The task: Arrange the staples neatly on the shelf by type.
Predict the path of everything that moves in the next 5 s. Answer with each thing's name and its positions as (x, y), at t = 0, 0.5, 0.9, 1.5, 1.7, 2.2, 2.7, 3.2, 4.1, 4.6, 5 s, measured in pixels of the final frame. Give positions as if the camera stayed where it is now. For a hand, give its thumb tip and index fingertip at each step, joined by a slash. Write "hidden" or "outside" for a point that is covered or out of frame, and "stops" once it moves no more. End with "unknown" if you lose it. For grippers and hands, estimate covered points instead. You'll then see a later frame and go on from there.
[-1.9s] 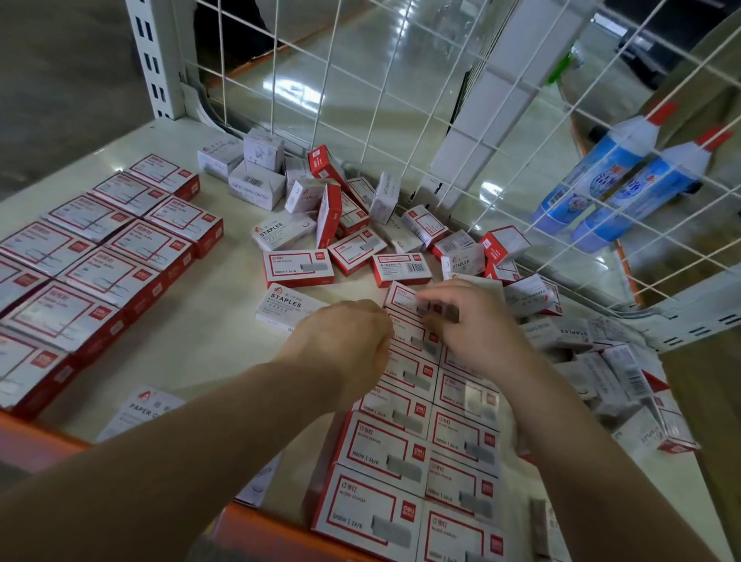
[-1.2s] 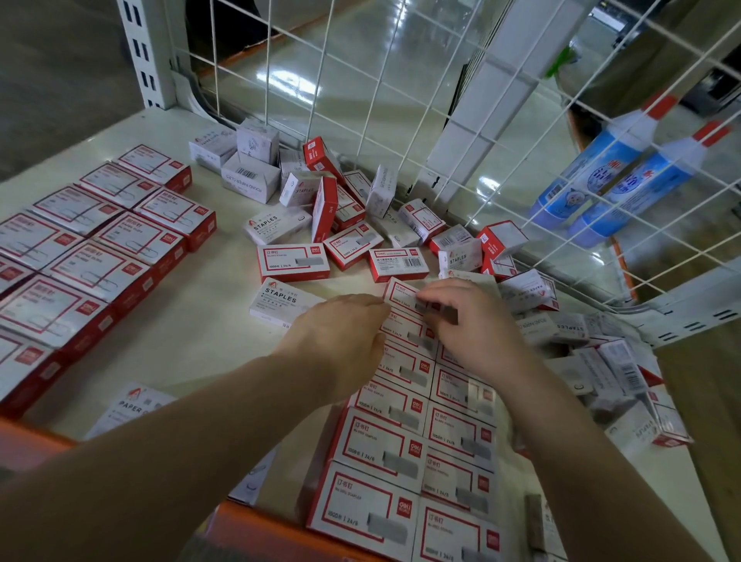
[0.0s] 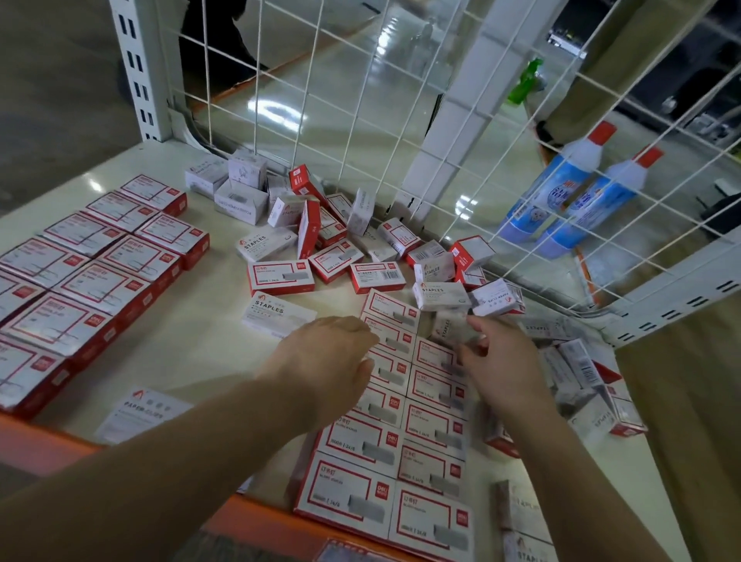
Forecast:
white staples box: (441, 295) (441, 295) (441, 296) (457, 303) (444, 318) (403, 387) (392, 393) (467, 446) (563, 481) (543, 472) (542, 470)
left hand: (385, 346)/(393, 316) (408, 352)/(416, 329) (401, 350)/(407, 334) (403, 349)/(409, 319) (388, 340)/(388, 310) (367, 382)/(373, 376) (355, 384)/(363, 373) (410, 411)/(415, 366) (547, 513)/(558, 466) (544, 494)/(548, 453) (538, 494)/(546, 452)
right hand: (458, 340)/(456, 319) (453, 323)/(460, 306) (443, 309)/(450, 266) (459, 320)/(468, 291) (450, 342)/(459, 298) (407, 408)/(416, 354) (403, 409)/(410, 356) (472, 460)/(480, 406) (571, 493)/(563, 441) (558, 472)/(542, 434) (569, 470)/(546, 435)

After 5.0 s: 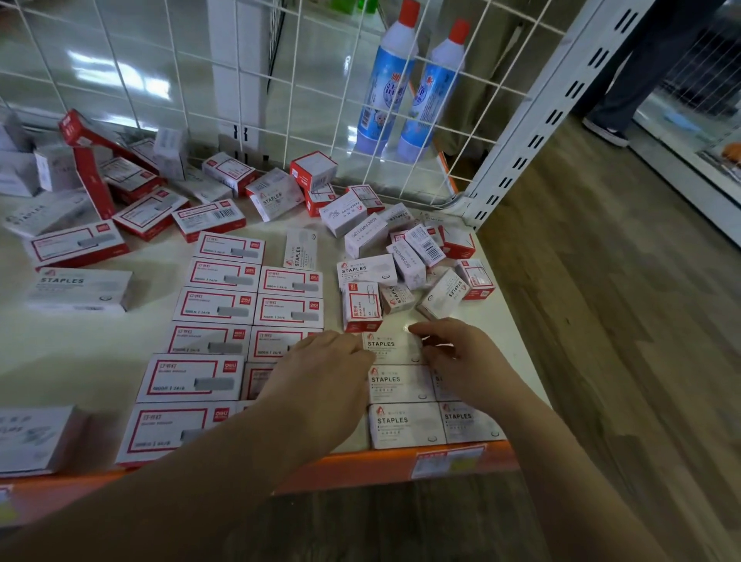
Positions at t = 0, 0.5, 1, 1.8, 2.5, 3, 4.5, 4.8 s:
white staples box: (443, 294) (443, 294) (443, 294) (443, 296) (450, 296) (423, 309) (438, 341) (464, 335)
left hand: (385, 366)/(395, 330) (389, 368)/(399, 329) (391, 371)/(399, 333) (402, 355)/(408, 324) (403, 350)/(414, 314) (391, 328)/(385, 283) (395, 351)/(395, 310) (422, 381)/(434, 338)
right hand: (426, 340)/(406, 318) (413, 343)/(404, 321) (408, 344)/(403, 317) (439, 300)/(462, 299) (435, 314)/(452, 328) (426, 344)/(442, 310) (460, 354)/(454, 308) (486, 347)/(480, 303)

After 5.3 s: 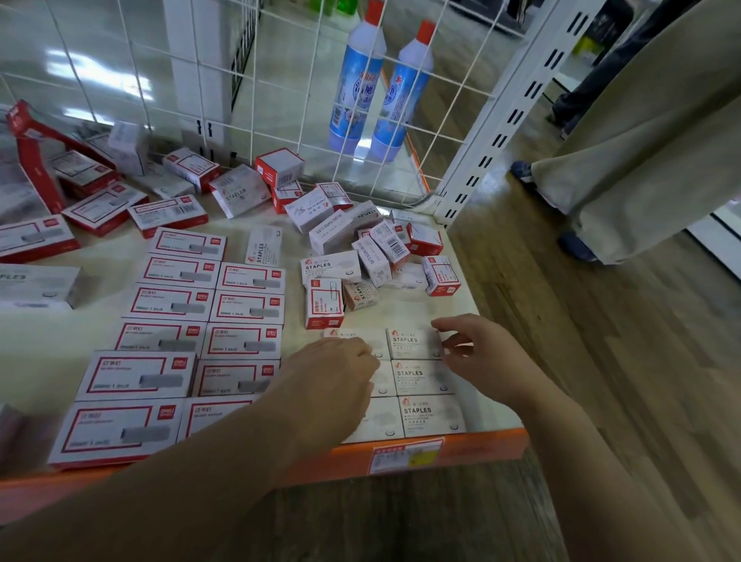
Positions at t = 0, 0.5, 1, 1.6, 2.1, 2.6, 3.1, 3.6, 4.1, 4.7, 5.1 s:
white staples box: (415, 343) (414, 343) (413, 343) hidden hidden hidden (344, 357) stops
small red and white paper clips box: (324, 301) (324, 301) (324, 301) (322, 300) (318, 296) (277, 292) (149, 322) (119, 333) (134, 330) (96, 295) (63, 306)
left hand: (388, 370)/(397, 337) (386, 369)/(397, 337) (377, 372)/(391, 329) (253, 326)/(267, 291) (234, 328)/(248, 296) (161, 310)/(178, 268) (128, 320)/(156, 290) (110, 323)/(111, 315) (112, 317)/(119, 275) (61, 298)/(89, 278) (14, 265)/(49, 251)
right hand: (442, 345)/(426, 314) (406, 349)/(405, 315) (405, 348)/(403, 310) (315, 303)/(337, 289) (306, 305)/(323, 305) (268, 320)/(285, 275) (147, 346)/(146, 275) (139, 309)/(130, 267) (128, 308)/(124, 284) (125, 281)/(117, 264) (79, 322)/(91, 246)

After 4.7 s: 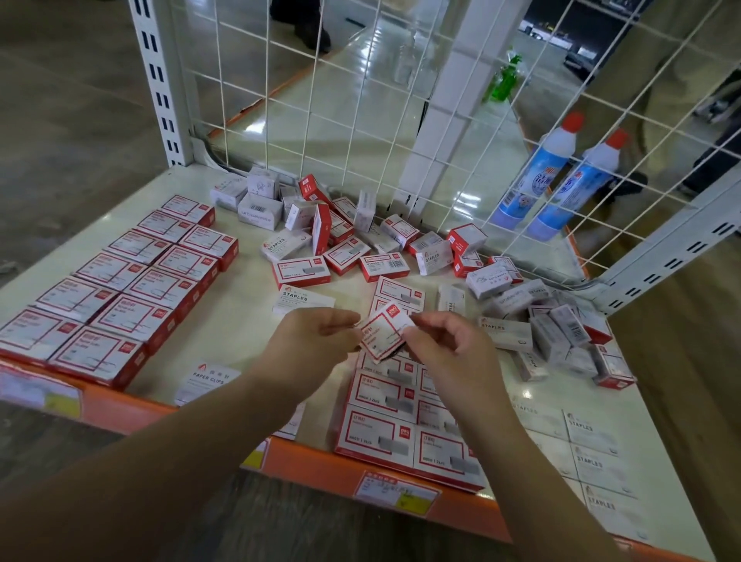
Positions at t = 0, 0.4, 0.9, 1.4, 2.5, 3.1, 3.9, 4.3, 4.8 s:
small red and white paper clips box: (384, 330) (368, 334) (381, 329) (374, 340) (274, 247) (230, 215) (216, 218) stops
left hand: (358, 326)/(364, 313) (343, 299)/(355, 292) (353, 322)/(353, 307) (346, 334)/(357, 326) (202, 248)/(208, 225) (200, 231)/(215, 211) (197, 254)/(200, 226) (196, 247)/(197, 221) (193, 273)/(189, 266)
right hand: (402, 324)/(408, 312) (377, 348)/(390, 295) (379, 355)/(397, 316) (370, 367)/(387, 328) (279, 264)/(292, 244) (237, 223)/(249, 208) (220, 239)/(223, 217) (218, 239)/(227, 212) (217, 239)/(220, 220)

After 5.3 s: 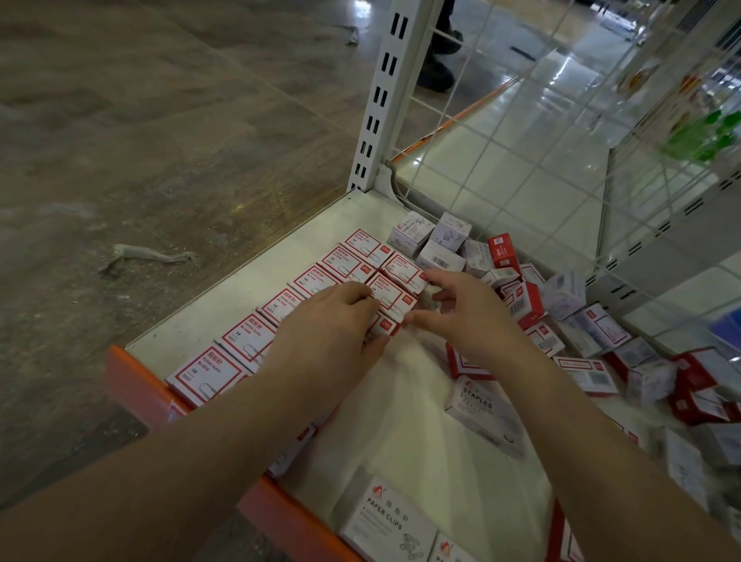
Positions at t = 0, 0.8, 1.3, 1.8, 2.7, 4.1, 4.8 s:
white staples box: (485, 415) (485, 415) (485, 415) (485, 415) (547, 423) outside outside
left hand: (402, 318)/(398, 275) (390, 330)/(386, 293) (394, 319)/(396, 282) (432, 376)/(428, 369) (484, 429)/(479, 411) (617, 542)/(625, 504) outside
right hand: (397, 312)/(399, 272) (411, 282)/(409, 259) (423, 286)/(415, 264) (503, 366)/(494, 340) (552, 445)/(562, 391) outside outside

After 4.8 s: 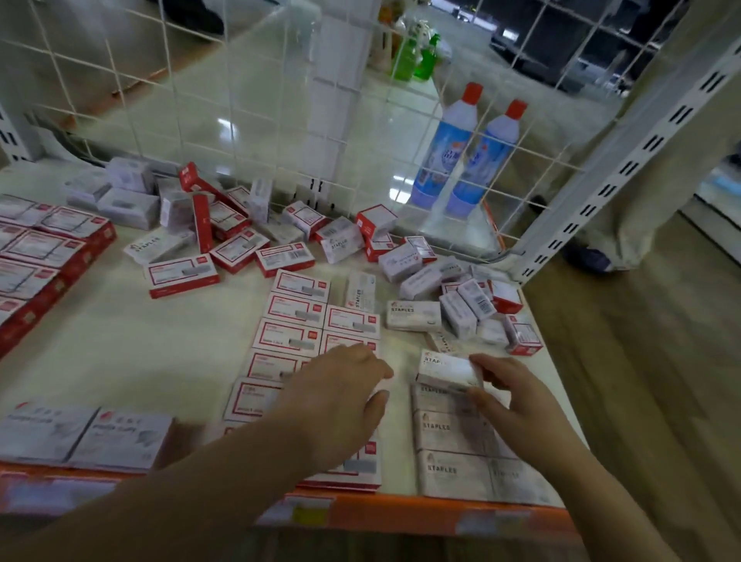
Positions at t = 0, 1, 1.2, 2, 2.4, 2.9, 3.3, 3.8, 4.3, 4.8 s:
small white paper clips box: (457, 314) (457, 314) (457, 314) (457, 314) (455, 312) (463, 311) (435, 327) (340, 352) (312, 355) (317, 345)
left hand: (400, 373)/(412, 343) (432, 382)/(438, 357) (432, 380)/(439, 357) (432, 373)/(440, 354) (430, 358)/(442, 339) (413, 347)/(429, 331) (377, 355)/(387, 322) (322, 344)/(332, 297) (301, 356)/(308, 320) (291, 341)/(293, 305)
right hand: (466, 383)/(464, 346) (461, 374)/(450, 340) (461, 378)/(451, 341) (478, 354)/(474, 333) (455, 323)/(464, 315) (467, 311)/(466, 323) (459, 322)/(452, 316) (357, 349)/(348, 321) (330, 340)/(316, 349) (327, 354)/(333, 320)

